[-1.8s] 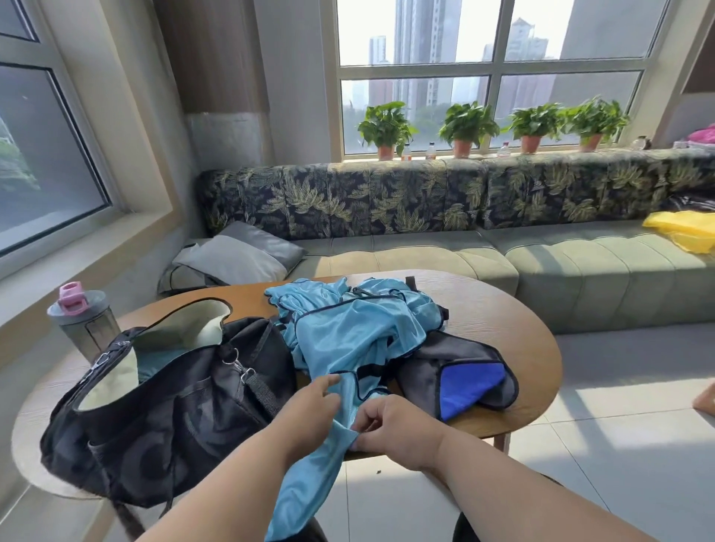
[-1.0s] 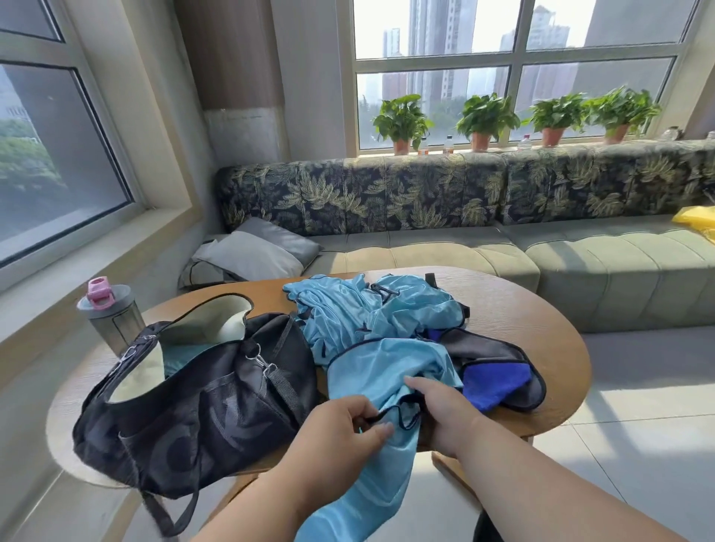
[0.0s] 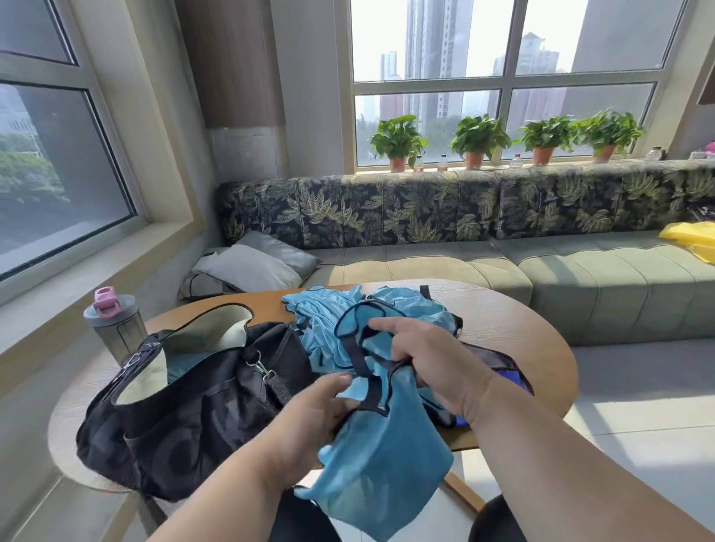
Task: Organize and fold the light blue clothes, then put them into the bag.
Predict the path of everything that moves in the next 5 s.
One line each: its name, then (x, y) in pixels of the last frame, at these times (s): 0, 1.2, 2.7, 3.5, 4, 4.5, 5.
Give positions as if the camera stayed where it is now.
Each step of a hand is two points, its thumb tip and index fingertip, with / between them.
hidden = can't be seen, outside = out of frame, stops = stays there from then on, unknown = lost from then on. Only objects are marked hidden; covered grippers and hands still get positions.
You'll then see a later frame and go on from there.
light blue sports vest with black trim: (382, 438) (329, 449) (336, 453) (341, 441) (338, 431) (336, 435) (376, 458)
left hand: (353, 384)/(373, 395) (268, 350)/(283, 365) (276, 333)/(292, 332) (190, 307)/(199, 308) (143, 316)/(156, 310) (140, 317)/(154, 310) (347, 370)/(321, 374)
right hand: (397, 352)/(367, 327) (414, 402)/(425, 412) (387, 442)/(368, 431) (441, 345)/(429, 357) (462, 321)/(459, 297) (464, 313)/(459, 313) (406, 302)/(406, 304)

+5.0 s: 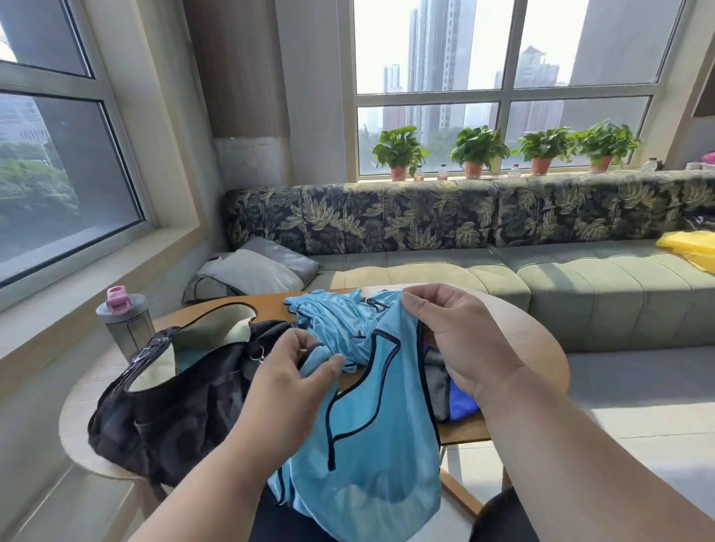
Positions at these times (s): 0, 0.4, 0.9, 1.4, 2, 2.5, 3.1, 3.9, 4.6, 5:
light blue sports vest with black trim: (369, 436) (375, 442) (376, 413) (353, 423) (364, 441) (365, 446) (368, 451) (365, 454) (367, 458) (361, 445)
left hand: (344, 357)/(319, 360) (376, 340)/(360, 365) (359, 306)/(364, 312) (336, 286)/(347, 300) (260, 302)/(285, 292) (322, 308)/(314, 313) (353, 328)/(355, 338) (341, 324)/(343, 336) (361, 342)/(353, 334) (335, 324)/(342, 326)
right hand: (399, 296)/(398, 298) (385, 301)/(385, 288) (399, 286)/(396, 265) (374, 326)/(369, 278) (412, 271)/(412, 287) (377, 307)/(394, 325) (368, 311)/(359, 319) (368, 329)/(368, 323) (364, 331)/(357, 333) (376, 335)/(372, 322)

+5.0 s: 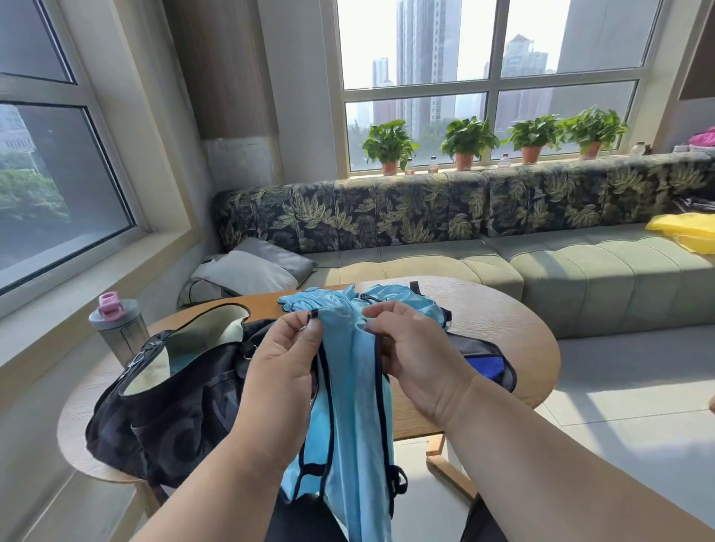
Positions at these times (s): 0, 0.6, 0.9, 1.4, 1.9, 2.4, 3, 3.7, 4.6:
light blue sports vest with black trim: (351, 436) (351, 439) (352, 445) (351, 447) (349, 443) (355, 448) (351, 434) (362, 357) (377, 288)
left hand: (320, 320)/(328, 321) (318, 327)/(330, 321) (310, 327)/(318, 322) (312, 333)/(336, 325) (305, 332)/(336, 325) (334, 334)/(342, 337) (321, 330)/(340, 316) (301, 210)/(297, 208) (307, 71)/(328, 56)
right hand: (363, 328)/(358, 316) (335, 346)/(346, 311) (335, 355)/(328, 341) (323, 359)/(313, 351) (330, 343)/(325, 346) (342, 323)/(338, 325) (350, 320)/(333, 320) (370, 219)/(369, 200) (376, 75)/(402, 11)

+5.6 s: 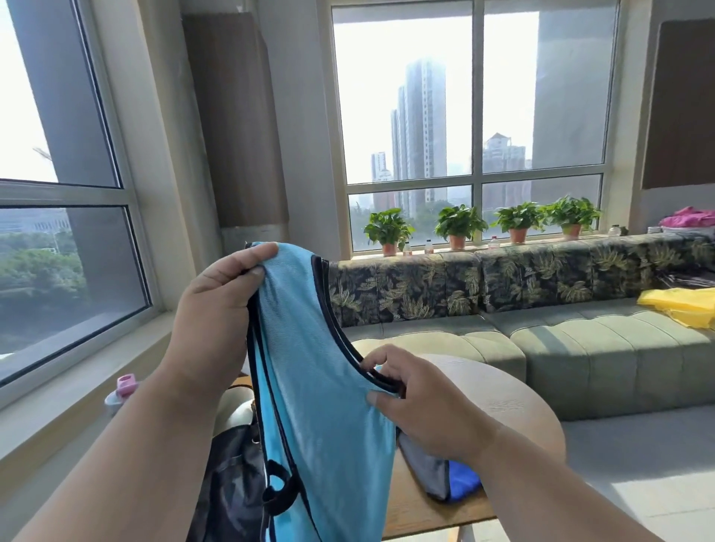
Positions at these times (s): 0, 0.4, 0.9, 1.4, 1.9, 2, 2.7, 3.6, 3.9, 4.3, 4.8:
light blue sports vest with black trim: (324, 413) (319, 419) (319, 437) (310, 443) (348, 446) (367, 453) (379, 471) (367, 482) (352, 506) (384, 497) (405, 497)
left hand: (258, 273)/(271, 254) (245, 285)/(259, 264) (243, 301)/(256, 283) (245, 318)/(255, 299) (253, 338)/(268, 327) (278, 355)/(317, 367) (311, 424)/(333, 414) (303, 408)/(325, 412) (309, 408)/(335, 423) (284, 421)/(351, 436) (368, 465)/(390, 465)
right hand: (370, 392)/(359, 373) (380, 384)/(368, 384) (377, 407)/(355, 405) (369, 440)/(386, 433) (370, 403)/(376, 393) (375, 391)/(379, 372) (386, 392)/(388, 372) (398, 415)/(373, 416) (376, 471)/(353, 467) (386, 402)/(364, 402) (403, 401)/(380, 406)

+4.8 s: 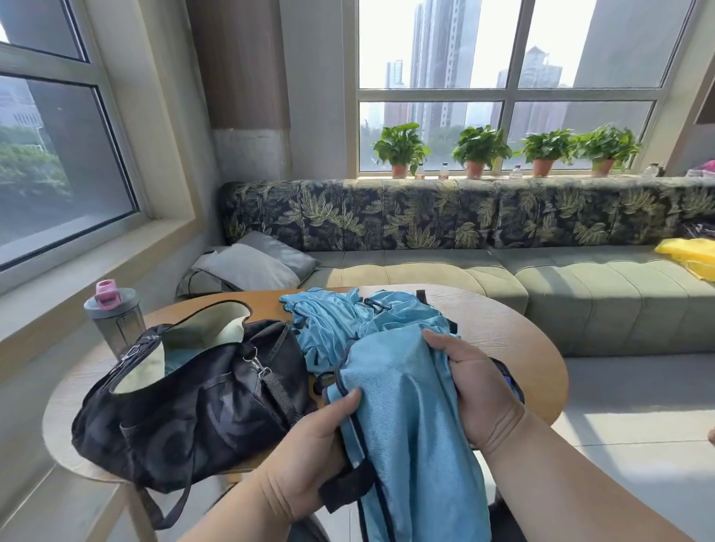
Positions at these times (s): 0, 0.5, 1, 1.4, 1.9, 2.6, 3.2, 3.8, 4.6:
light blue sports vest with black trim: (411, 436) (400, 426) (400, 431) (392, 440) (387, 445) (380, 424) (375, 412) (344, 399) (372, 415)
left hand: (371, 401)/(396, 401) (345, 366)/(368, 371) (340, 393)/(369, 384) (348, 404)/(375, 393) (353, 410)/(373, 408) (340, 365)/(352, 367) (316, 348)/(320, 310) (285, 361)/(319, 319) (328, 337)/(363, 336)
right hand: (418, 335)/(389, 338) (412, 352)/(391, 348) (420, 366)/(383, 355) (411, 365)/(385, 358) (418, 362)/(391, 363) (420, 353)/(408, 353) (431, 331)/(422, 312) (414, 335)/(408, 317) (416, 329)/(414, 317)

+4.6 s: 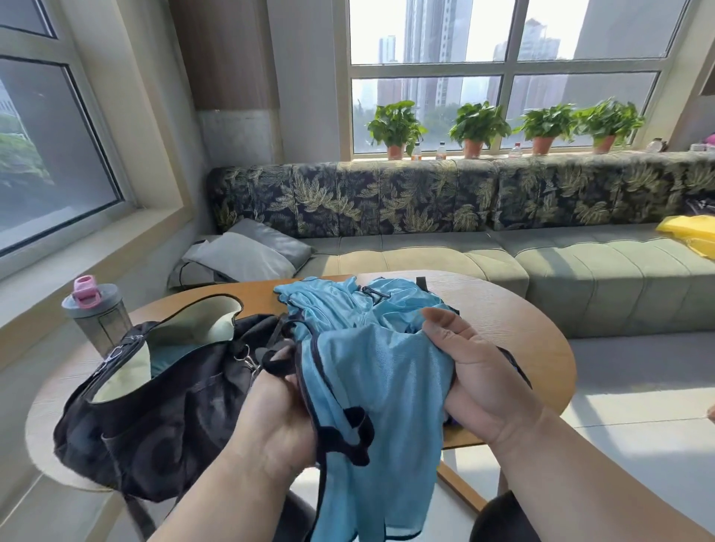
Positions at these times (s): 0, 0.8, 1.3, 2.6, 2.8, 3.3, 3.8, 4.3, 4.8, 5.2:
light blue sports vest with black trim: (374, 422) (388, 403) (394, 403) (366, 404) (368, 414) (393, 399) (385, 382) (376, 294) (369, 436) (377, 408)
left hand: (323, 337)/(362, 334) (319, 335)/(359, 332) (309, 360)/(325, 332) (321, 346)/(314, 306) (311, 344)/(306, 309) (298, 343)/(319, 323) (328, 334)/(320, 303) (308, 235)/(306, 235) (300, 460)/(300, 455) (318, 378)/(322, 375)
right hand: (421, 327)/(419, 313) (439, 314)/(446, 306) (446, 308)/(456, 302) (421, 339)/(409, 333) (430, 354)/(413, 315) (436, 314)/(425, 305) (447, 316)/(426, 287) (442, 230)/(438, 234) (427, 442)/(445, 442) (424, 370)/(424, 377)

